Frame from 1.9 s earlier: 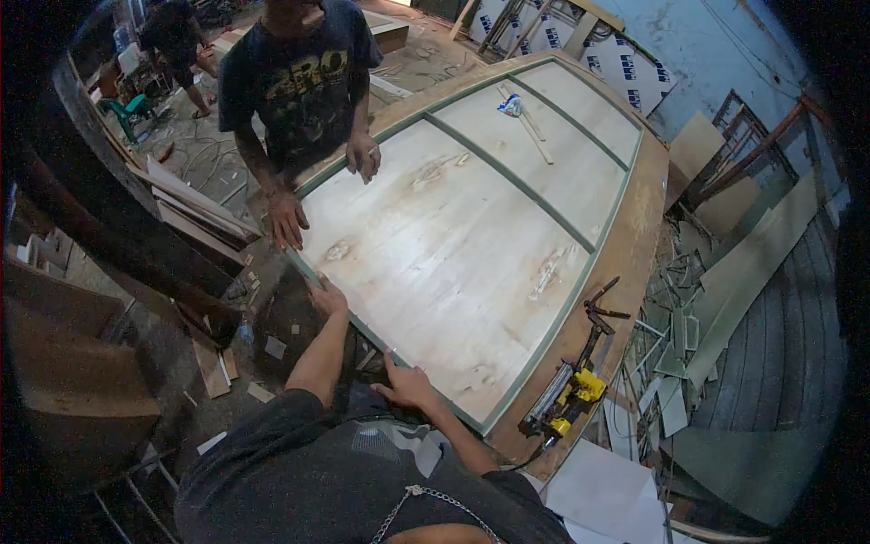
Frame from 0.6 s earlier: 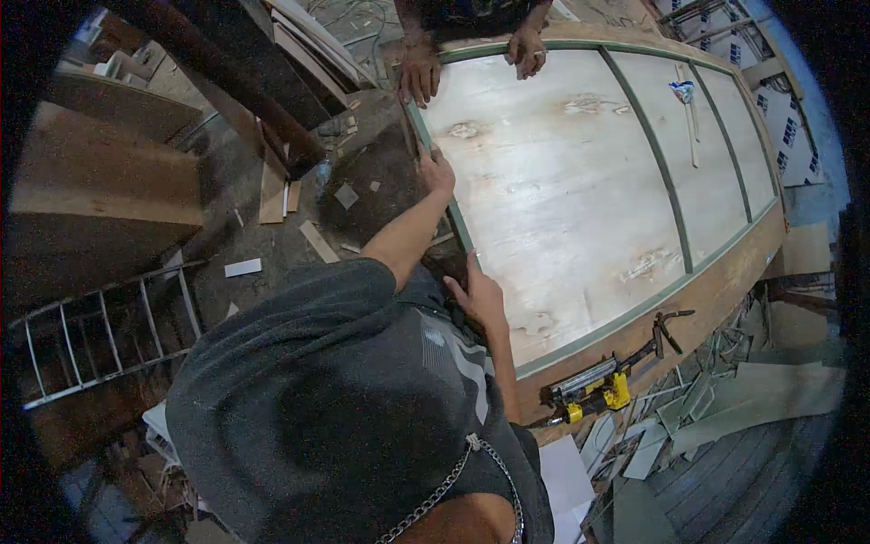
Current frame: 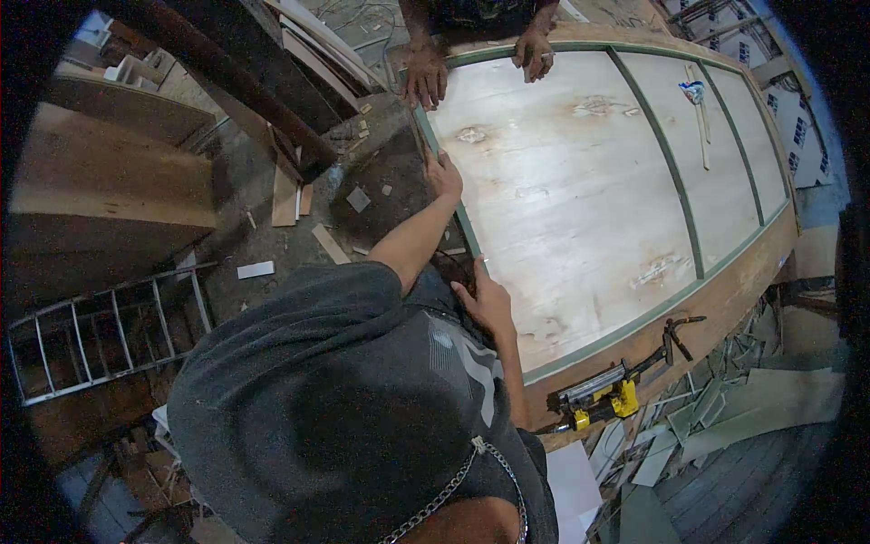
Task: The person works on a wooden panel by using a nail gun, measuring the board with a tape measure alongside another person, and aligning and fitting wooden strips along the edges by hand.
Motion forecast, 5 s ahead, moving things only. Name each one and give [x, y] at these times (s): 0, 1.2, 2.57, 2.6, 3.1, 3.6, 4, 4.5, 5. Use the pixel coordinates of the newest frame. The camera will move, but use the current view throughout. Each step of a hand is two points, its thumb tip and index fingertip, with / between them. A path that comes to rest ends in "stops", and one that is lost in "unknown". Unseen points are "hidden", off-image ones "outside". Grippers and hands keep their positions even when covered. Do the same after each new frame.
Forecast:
green wooden edge strip: [469, 234] [465, 223] [460, 213] [461, 212] [461, 211] [460, 212] [464, 217] stops
right hand: [456, 284]/[486, 251] [471, 249]/[475, 223] [465, 251]/[464, 220] [465, 250]/[464, 220] [466, 250]/[459, 231] [465, 252]/[461, 234] [469, 256]/[465, 243] stops

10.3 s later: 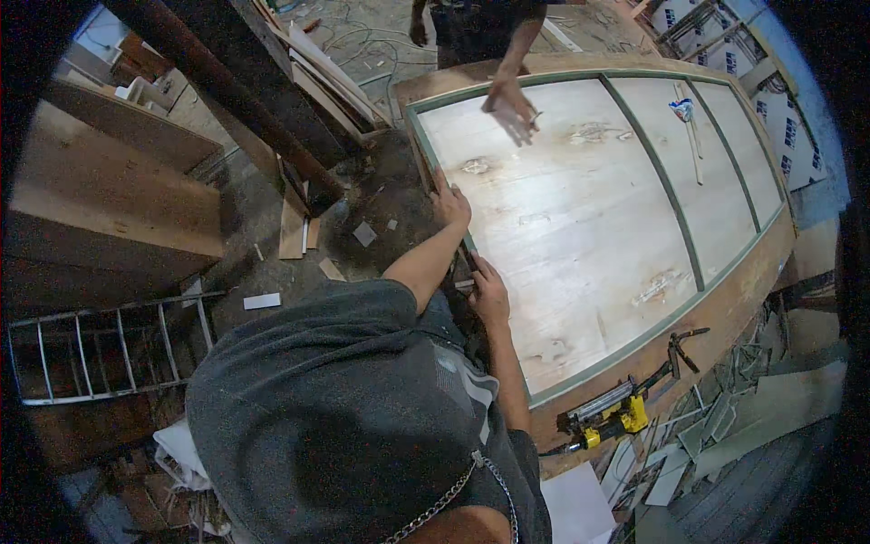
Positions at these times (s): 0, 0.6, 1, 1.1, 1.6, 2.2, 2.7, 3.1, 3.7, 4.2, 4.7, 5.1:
green wooden edge strip: [470, 246] [466, 244] [462, 249] [464, 248] [455, 238] [453, 231] [449, 242] [446, 232] [447, 217] [452, 228] [458, 238] [454, 231]
left hand: [452, 184]/[433, 164] [450, 184]/[431, 167] [449, 183]/[430, 165] [451, 181]/[430, 163] [424, 139]/[388, 124] [420, 105]/[410, 103] [405, 125]/[395, 126] [401, 119]/[396, 127] [420, 128]/[401, 114] [426, 142]/[423, 122] [427, 141]/[424, 115] [424, 133]/[423, 114]
right hand: [477, 282]/[475, 272] [475, 285]/[473, 272] [473, 283]/[472, 266] [473, 280]/[474, 263] [492, 279]/[499, 277] [530, 299]/[535, 302] [537, 311]/[541, 316] [539, 312]/[544, 316] [535, 314]/[540, 318] [540, 306]/[546, 310] stops

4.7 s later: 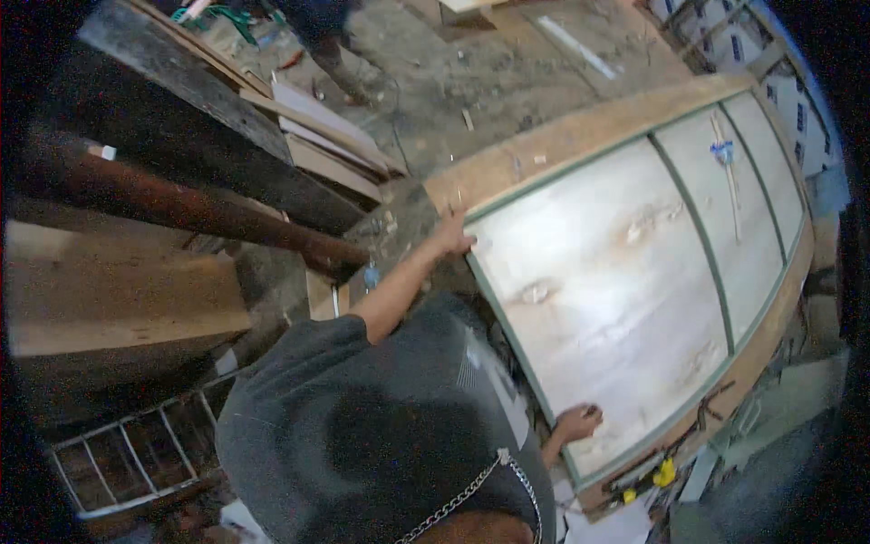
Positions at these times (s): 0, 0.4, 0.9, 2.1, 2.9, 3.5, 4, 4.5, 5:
green wooden edge strip: [515, 351] [512, 347] [509, 348] [507, 351] [500, 352] [501, 349] [500, 350] [498, 350] [495, 337]
left hand: [471, 238]/[463, 203] [468, 232]/[462, 202] [466, 232]/[460, 203] [462, 232]/[458, 209] [450, 228]/[454, 213] [457, 239]/[455, 212] [454, 230]/[453, 210] [454, 232]/[451, 208] [461, 243]/[453, 211]

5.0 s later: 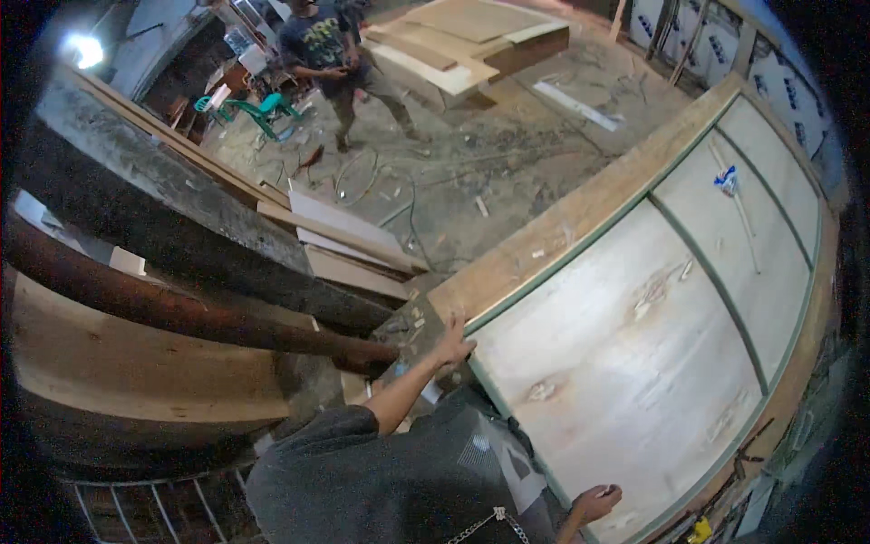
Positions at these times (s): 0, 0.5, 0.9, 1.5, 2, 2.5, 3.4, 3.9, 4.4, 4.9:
green wooden edge strip: [514, 426] [515, 423] [522, 433] [522, 436] [528, 440] [531, 442] [535, 453] stops
left hand: [473, 341]/[464, 310] [477, 343]/[466, 308] [470, 330]/[458, 294] [446, 340]/[446, 337] [466, 385]/[477, 402] [496, 377]/[482, 377] [503, 387]/[489, 384] stops
right hand: [610, 482]/[615, 482] [607, 482]/[614, 482] [608, 475]/[617, 475] [606, 476]/[611, 475] [637, 488]/[640, 483] [662, 514]/[675, 514] [668, 516]/[679, 521] stops

